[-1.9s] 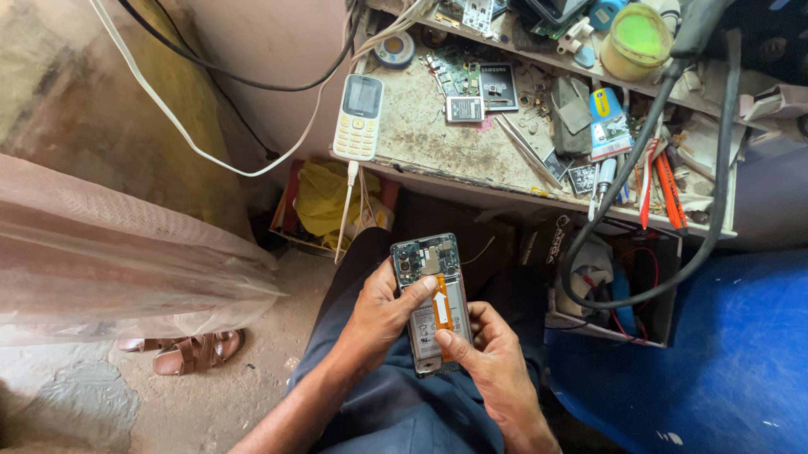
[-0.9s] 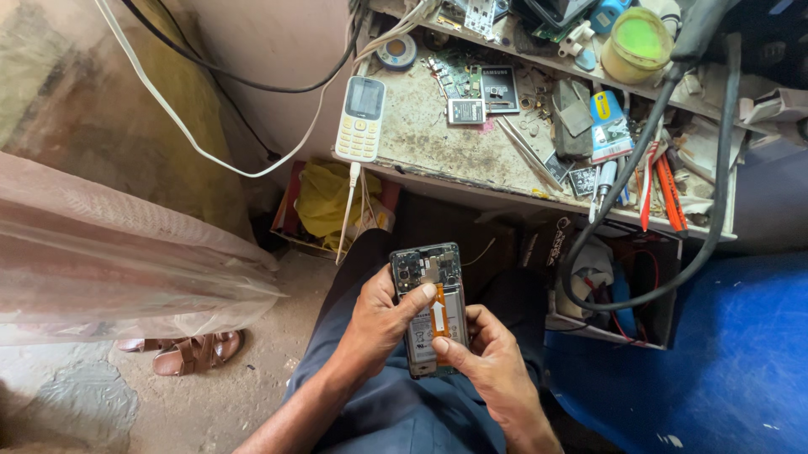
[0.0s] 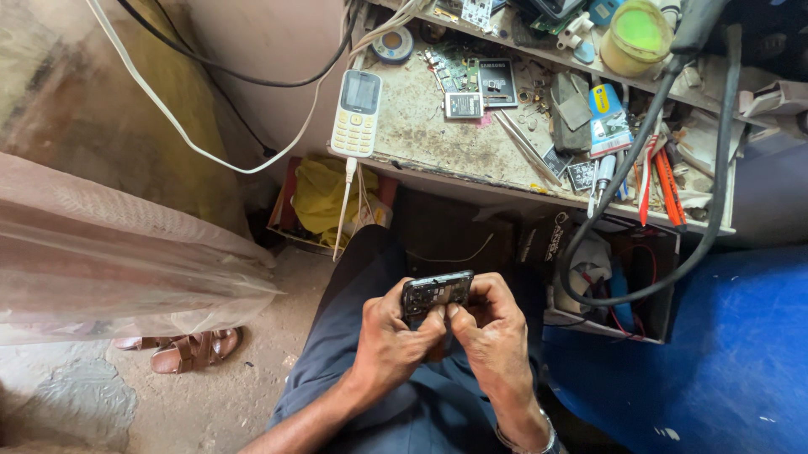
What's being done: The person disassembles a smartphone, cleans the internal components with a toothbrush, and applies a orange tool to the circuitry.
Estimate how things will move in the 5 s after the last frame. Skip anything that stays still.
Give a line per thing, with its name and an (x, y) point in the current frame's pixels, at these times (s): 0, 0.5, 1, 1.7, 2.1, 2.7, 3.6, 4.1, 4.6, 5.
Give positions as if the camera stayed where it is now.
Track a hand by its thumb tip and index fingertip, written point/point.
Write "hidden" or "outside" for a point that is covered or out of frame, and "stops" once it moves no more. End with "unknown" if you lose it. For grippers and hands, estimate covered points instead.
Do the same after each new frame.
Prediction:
opened smartphone with orange flex cable: (437, 306) (439, 308) (435, 314) (431, 318) (429, 318) (429, 320) (428, 319) (434, 317) (442, 308) (445, 289)
left hand: (445, 305)/(441, 305) (436, 312)/(437, 302) (432, 307)/(438, 294) (434, 301)/(437, 287) (434, 301)/(440, 287) (436, 302)/(440, 287) (439, 317)/(446, 276) (443, 328)/(458, 294) (446, 319)/(462, 282) (454, 291)/(468, 258)
right hand: (449, 305)/(457, 295) (451, 306)/(458, 296) (450, 307)/(454, 297) (447, 302)/(449, 292) (449, 300)/(449, 289) (447, 298)/(445, 293) (457, 296)/(469, 254) (446, 302)/(451, 255) (446, 296)/(454, 265) (466, 267)/(466, 234)

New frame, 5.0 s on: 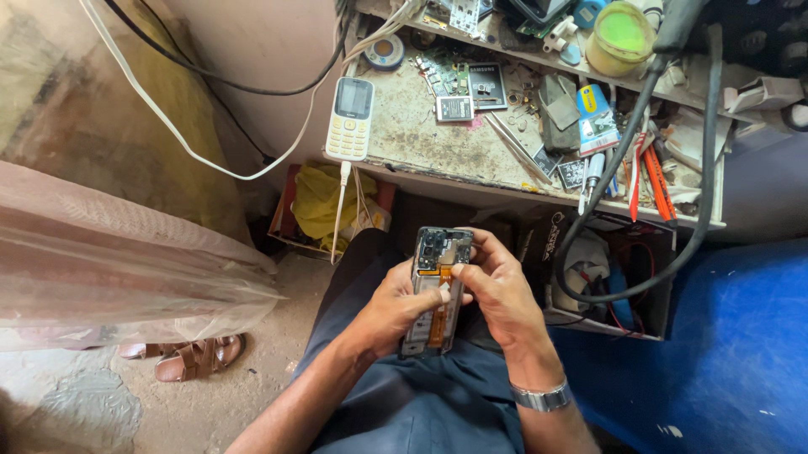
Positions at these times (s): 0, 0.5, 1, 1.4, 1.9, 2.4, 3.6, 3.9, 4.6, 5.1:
opened smartphone with orange flex cable: (437, 290) (447, 266) (448, 271) (448, 274) (424, 256) (419, 260) (426, 264) (417, 257) (419, 245) (419, 246)
left hand: (445, 292)/(459, 259) (458, 270)/(470, 243) (459, 262)/(470, 239) (458, 270)/(469, 245) (435, 243)/(450, 209) (435, 251)/(432, 205) (442, 267)/(435, 215) (423, 248)/(433, 205) (430, 231)/(428, 192) (430, 234)/(423, 191)
right hand: (457, 268)/(457, 236) (465, 241)/(469, 216) (471, 244)/(474, 209) (464, 246)/(468, 221) (457, 324)/(461, 313) (457, 311)/(463, 305) (454, 304)/(461, 301) (460, 314)/(460, 301) (456, 305)/(455, 289) (459, 306)/(457, 290)

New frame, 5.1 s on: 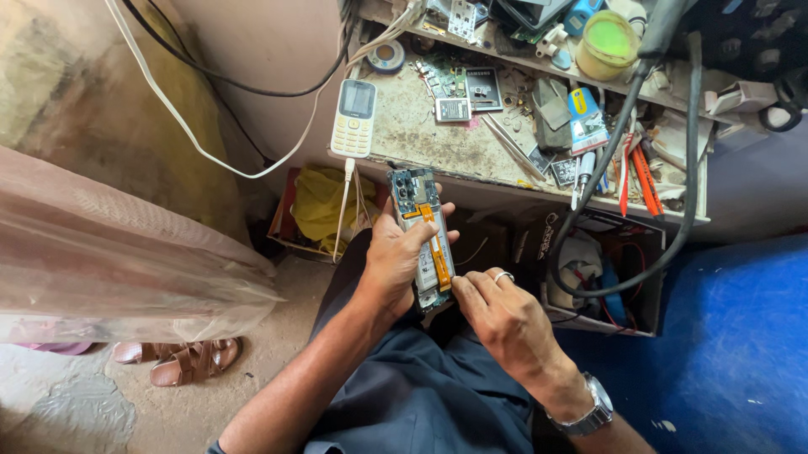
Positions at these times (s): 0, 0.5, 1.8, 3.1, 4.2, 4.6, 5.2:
opened smartphone with orange flex cable: (423, 238) (421, 240) (442, 237) (474, 247) (444, 246) (464, 228) (485, 140)
left hand: (433, 226)/(426, 186) (431, 226)/(424, 186) (408, 206)/(427, 176) (479, 250)/(451, 187) (421, 253)/(456, 202) (448, 249)/(450, 184) (470, 169)/(507, 112)
right hand: (462, 294)/(460, 279) (461, 293)/(459, 278) (447, 303)/(447, 258) (484, 309)/(454, 268) (440, 326)/(477, 259) (481, 298)/(502, 232) (491, 186)/(520, 118)

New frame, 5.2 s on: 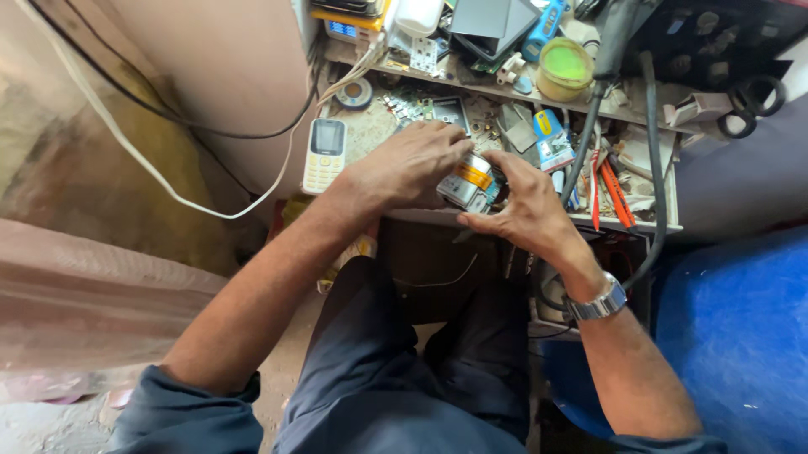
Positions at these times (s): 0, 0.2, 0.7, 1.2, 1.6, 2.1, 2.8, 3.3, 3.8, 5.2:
opened smartphone with orange flex cable: (452, 174) (448, 170) (442, 169) (443, 167) (442, 167) (446, 162) (436, 139) (434, 176) (433, 176) (446, 209)
copper-backed phone display panel: hidden hidden hidden hidden hidden hidden (512, 137) (520, 14) (502, 2) (504, 62)
left hand: (441, 201)/(471, 145) (433, 208)/(468, 141) (432, 208)/(455, 143) (434, 205)/(469, 138) (435, 202)/(470, 135) (436, 199)/(465, 129) (430, 182)/(467, 96) (425, 208)/(464, 143) (417, 211)/(460, 150) (406, 204)/(352, 113)
right hand: (461, 219)/(484, 152) (458, 220)/(480, 146) (494, 159)/(492, 150) (492, 152)/(492, 150) (491, 151)/(491, 149) (518, 143)/(496, 150) (564, 156)/(561, 141) (557, 51)/(567, 40) (529, 45)/(546, 31) (481, 253)/(479, 230)

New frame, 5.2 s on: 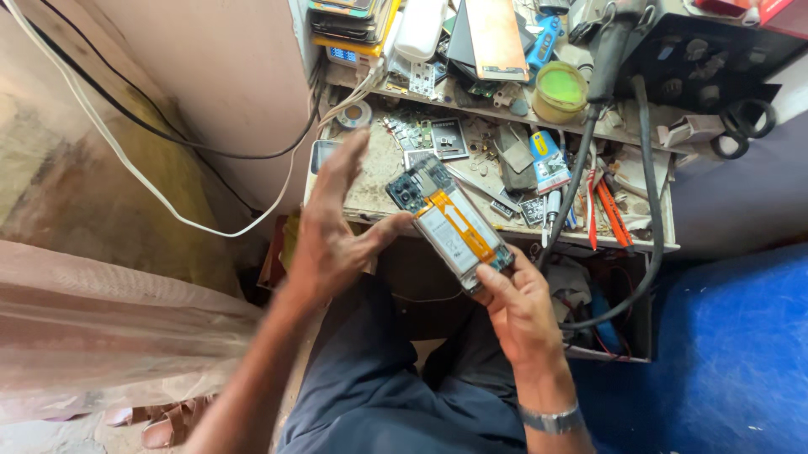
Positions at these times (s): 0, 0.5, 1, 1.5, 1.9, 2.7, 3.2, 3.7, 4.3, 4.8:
opened smartphone with orange flex cable: (448, 224) (430, 308) (439, 340) (440, 337) (444, 336) (448, 333) (443, 343) (444, 340) stops
left hand: (409, 220)/(357, 134) (424, 288)/(428, 274) (436, 327)/(442, 312) (438, 333)/(444, 320) (442, 336)/(442, 327) (447, 336)/(444, 325) (446, 335)/(440, 311) (447, 338)/(442, 319) stops
right hand: (483, 267)/(480, 244) (458, 367)/(462, 323) (455, 329)/(452, 322) (452, 333)/(451, 328) (454, 339)/(454, 329) (457, 334)/(462, 323) (455, 337)/(466, 323) (455, 339)/(461, 328) stops

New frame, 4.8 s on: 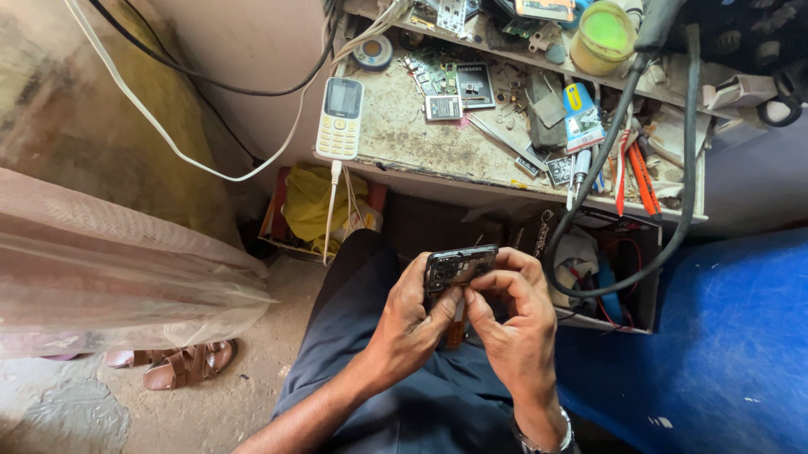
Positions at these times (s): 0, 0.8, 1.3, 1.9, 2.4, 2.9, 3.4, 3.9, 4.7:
opened smartphone with orange flex cable: (458, 288) (453, 296) (454, 301) (458, 305) (457, 312) (455, 312) (441, 308) (438, 305) (427, 300)
red and white toothbrush: (620, 175) (620, 175) (620, 175) (620, 175) (620, 175) (620, 175) (620, 175) (627, 157) (478, 268)
left hand: (459, 290)/(457, 275) (456, 286)/(450, 265) (458, 289)/(449, 269) (456, 298)/(452, 271) (458, 295)/(451, 269) (452, 289)/(452, 267) (450, 294)/(447, 266) (444, 287)/(439, 258) (433, 282)/(426, 254)
right hand: (466, 293)/(475, 285) (467, 292)/(478, 276) (466, 294)/(477, 286) (469, 300)/(481, 296) (468, 298)/(481, 293) (470, 302)/(476, 293) (481, 292)/(487, 273) (624, 171)/(634, 176) (534, 277)/(504, 263)

